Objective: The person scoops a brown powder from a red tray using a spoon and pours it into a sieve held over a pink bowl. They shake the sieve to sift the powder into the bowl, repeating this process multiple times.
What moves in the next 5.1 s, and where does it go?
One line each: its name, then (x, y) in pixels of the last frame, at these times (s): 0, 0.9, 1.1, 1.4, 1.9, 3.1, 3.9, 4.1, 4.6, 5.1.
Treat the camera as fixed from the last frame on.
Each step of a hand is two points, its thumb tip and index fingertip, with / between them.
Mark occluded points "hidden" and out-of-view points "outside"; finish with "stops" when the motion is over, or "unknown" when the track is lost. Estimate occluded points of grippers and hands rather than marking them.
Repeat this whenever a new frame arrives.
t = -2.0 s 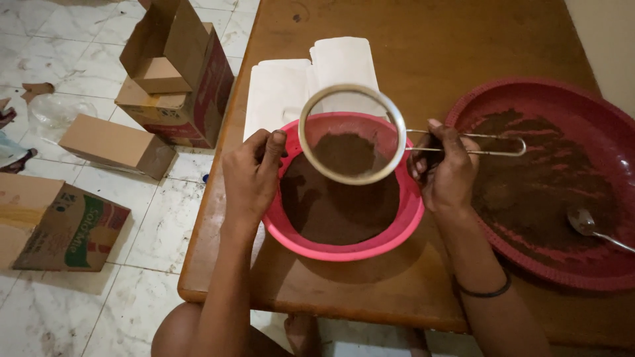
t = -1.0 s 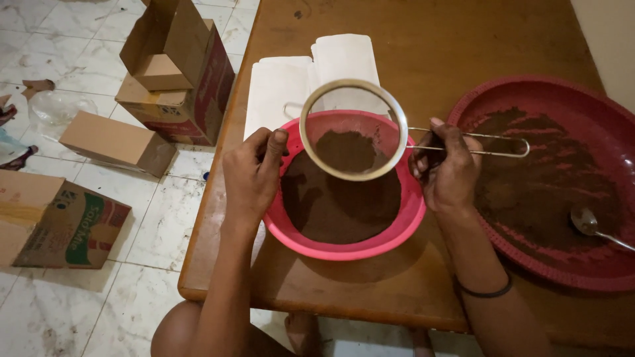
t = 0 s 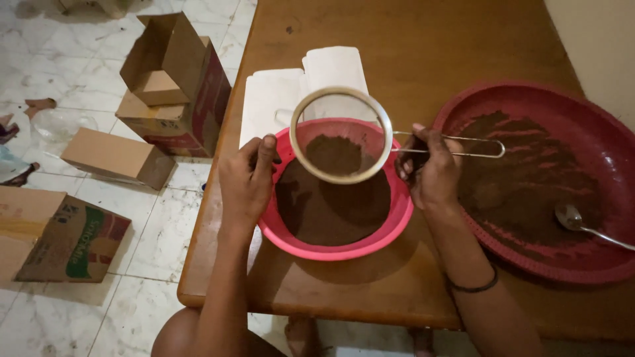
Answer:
left hand: (270, 133)/(278, 165) (278, 136)/(278, 164) (278, 136)/(279, 165) (278, 137)/(278, 165) (279, 136)/(279, 165) (279, 137)/(278, 166) (279, 137)/(278, 166) (281, 135)/(279, 166) (279, 127)/(280, 163) (273, 126)/(266, 136)

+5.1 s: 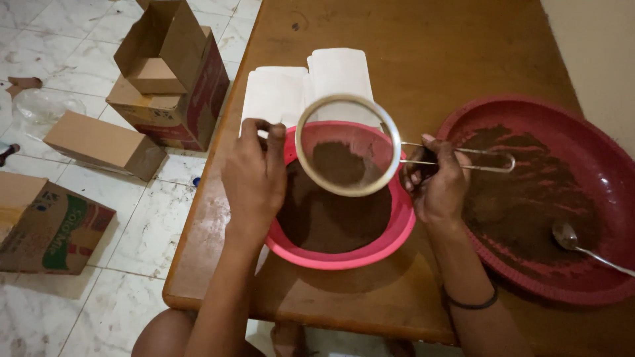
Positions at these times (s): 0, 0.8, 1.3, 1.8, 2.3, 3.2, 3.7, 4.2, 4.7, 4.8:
metal sieve with wire handle: (348, 146) (354, 135) (357, 138) (359, 136) (350, 136) (348, 141) (349, 143) (348, 143) (346, 144) (348, 134)
left hand: (281, 122)/(272, 132) (296, 131)/(276, 116) (291, 137)/(281, 116) (295, 139)/(286, 109) (297, 138)/(289, 116) (288, 138)/(287, 119) stops
right hand: (436, 133)/(422, 162) (444, 129)/(425, 159) (434, 116)/(430, 147) (438, 114)/(425, 124) (438, 122)/(422, 140) (435, 124)/(419, 146) stops

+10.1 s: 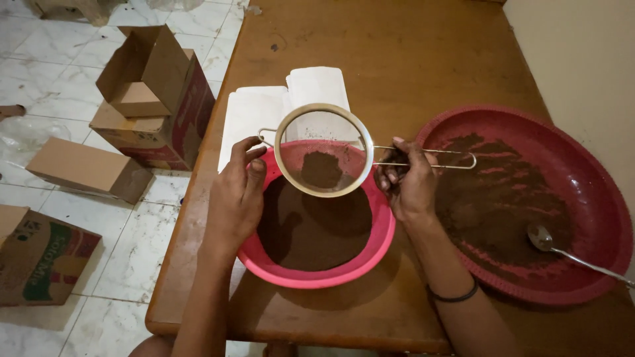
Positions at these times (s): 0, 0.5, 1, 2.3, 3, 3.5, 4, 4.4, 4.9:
metal sieve with wire handle: (324, 151) (323, 153) (324, 150) (327, 165) (326, 162) (325, 162) (327, 153) (328, 156) (328, 143)

